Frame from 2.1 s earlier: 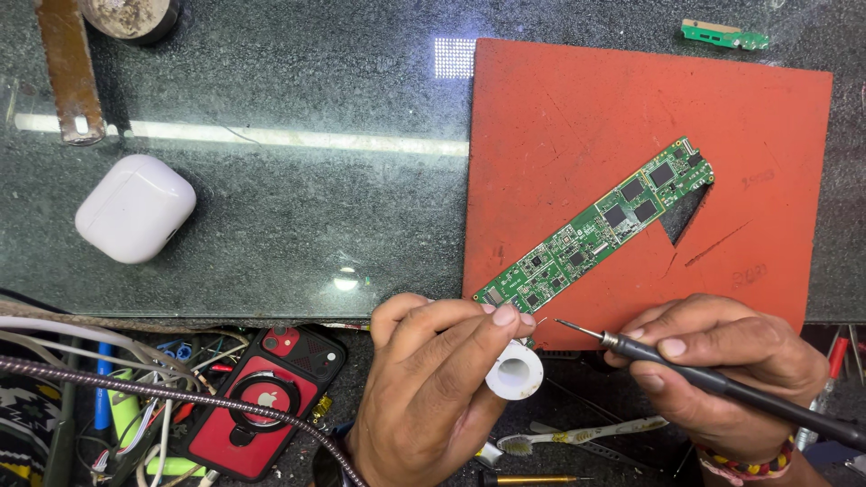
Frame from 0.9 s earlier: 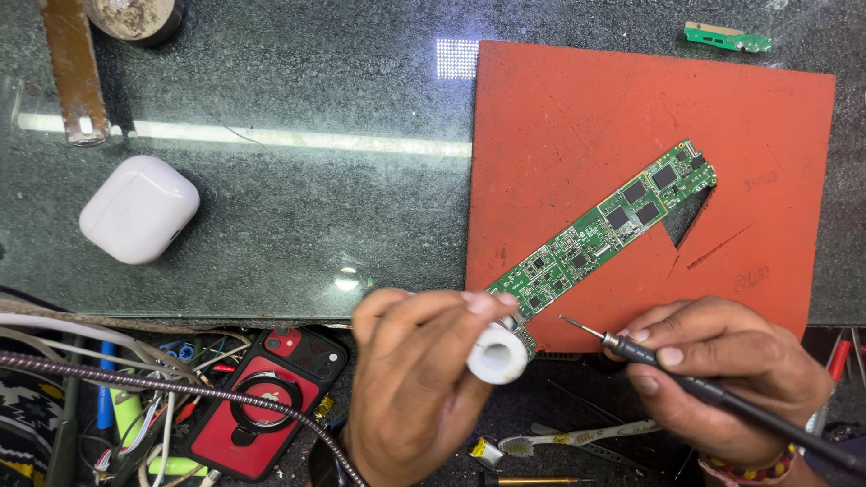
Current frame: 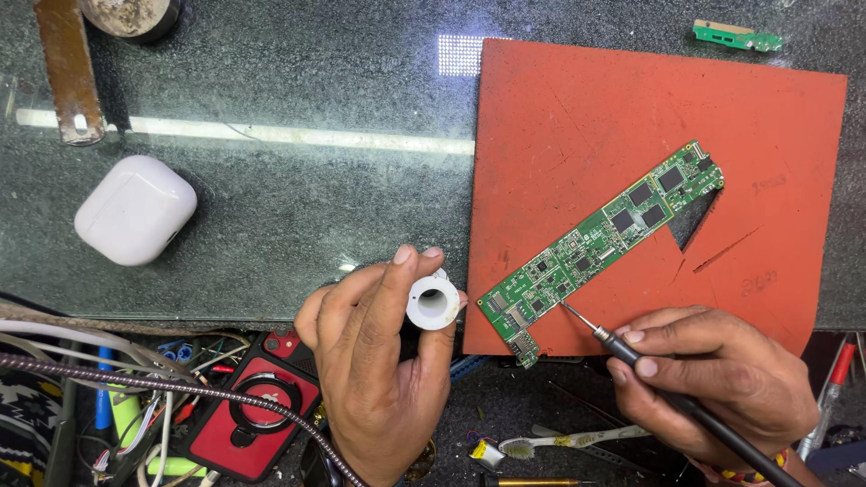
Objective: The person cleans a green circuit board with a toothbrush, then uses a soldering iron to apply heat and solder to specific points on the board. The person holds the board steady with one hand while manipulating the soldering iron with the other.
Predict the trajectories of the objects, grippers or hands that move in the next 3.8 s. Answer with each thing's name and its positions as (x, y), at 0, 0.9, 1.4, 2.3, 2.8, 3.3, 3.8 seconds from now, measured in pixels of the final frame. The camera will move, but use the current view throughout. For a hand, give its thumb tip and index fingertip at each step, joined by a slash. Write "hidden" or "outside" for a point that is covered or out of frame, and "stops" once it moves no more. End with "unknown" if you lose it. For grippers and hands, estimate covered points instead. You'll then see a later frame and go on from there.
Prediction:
black-handled soldering iron: (673, 396) (663, 413) (666, 410) (669, 409) (668, 410) (671, 405) (673, 402)
right hand: (616, 363)/(646, 355) (612, 375)/(631, 358) (646, 378)/(644, 353) (655, 377)/(638, 361) (620, 376)/(619, 354) (645, 362)/(629, 370) (644, 359)/(631, 380)

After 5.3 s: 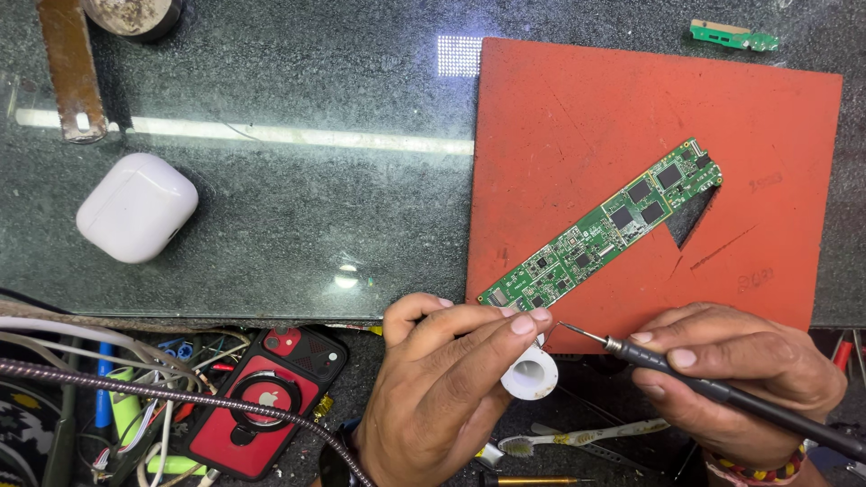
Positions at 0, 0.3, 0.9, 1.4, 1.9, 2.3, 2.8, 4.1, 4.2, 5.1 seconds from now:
black-handled soldering iron: (710, 388) (710, 387) (709, 387) (713, 384) (688, 394) (683, 394) stops
white solder wire spool: (529, 372) (530, 370) (531, 367) (529, 365) (489, 334) stops
left hand: (529, 371)/(527, 313) (531, 374)/(528, 311) (527, 372)/(529, 309) (526, 365)/(521, 306) (495, 334)/(468, 276) (497, 334)/(469, 274) (496, 333)/(469, 272) (497, 333)/(465, 269) stops
right hand: (647, 368)/(681, 350) (646, 373)/(677, 353) (647, 370)/(677, 351) (647, 367)/(677, 348) (627, 358)/(664, 358) (618, 355)/(653, 355) (619, 352)/(655, 356) (619, 365)/(649, 359) (621, 366)/(652, 359) (619, 364)/(646, 356)

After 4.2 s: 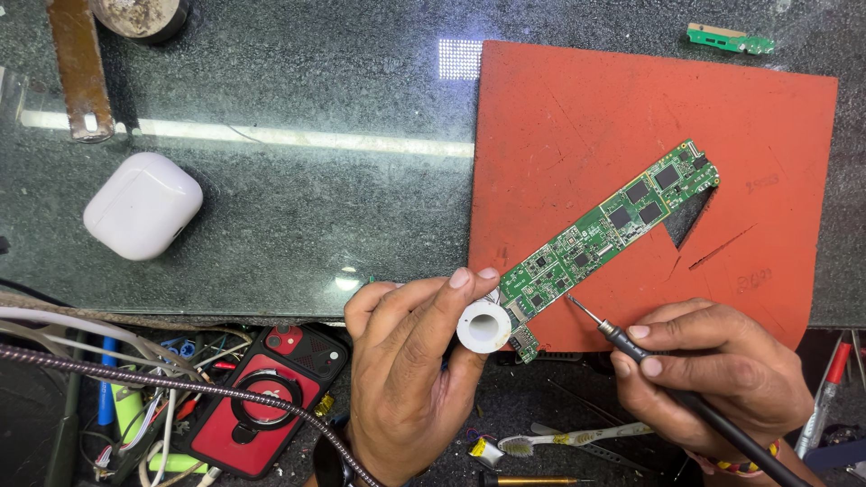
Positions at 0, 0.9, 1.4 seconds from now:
white solder wire spool: (483, 326) (481, 326) (405, 291)
left hand: (494, 329)/(461, 264) (492, 326)/(456, 263) (431, 287)/(365, 242)

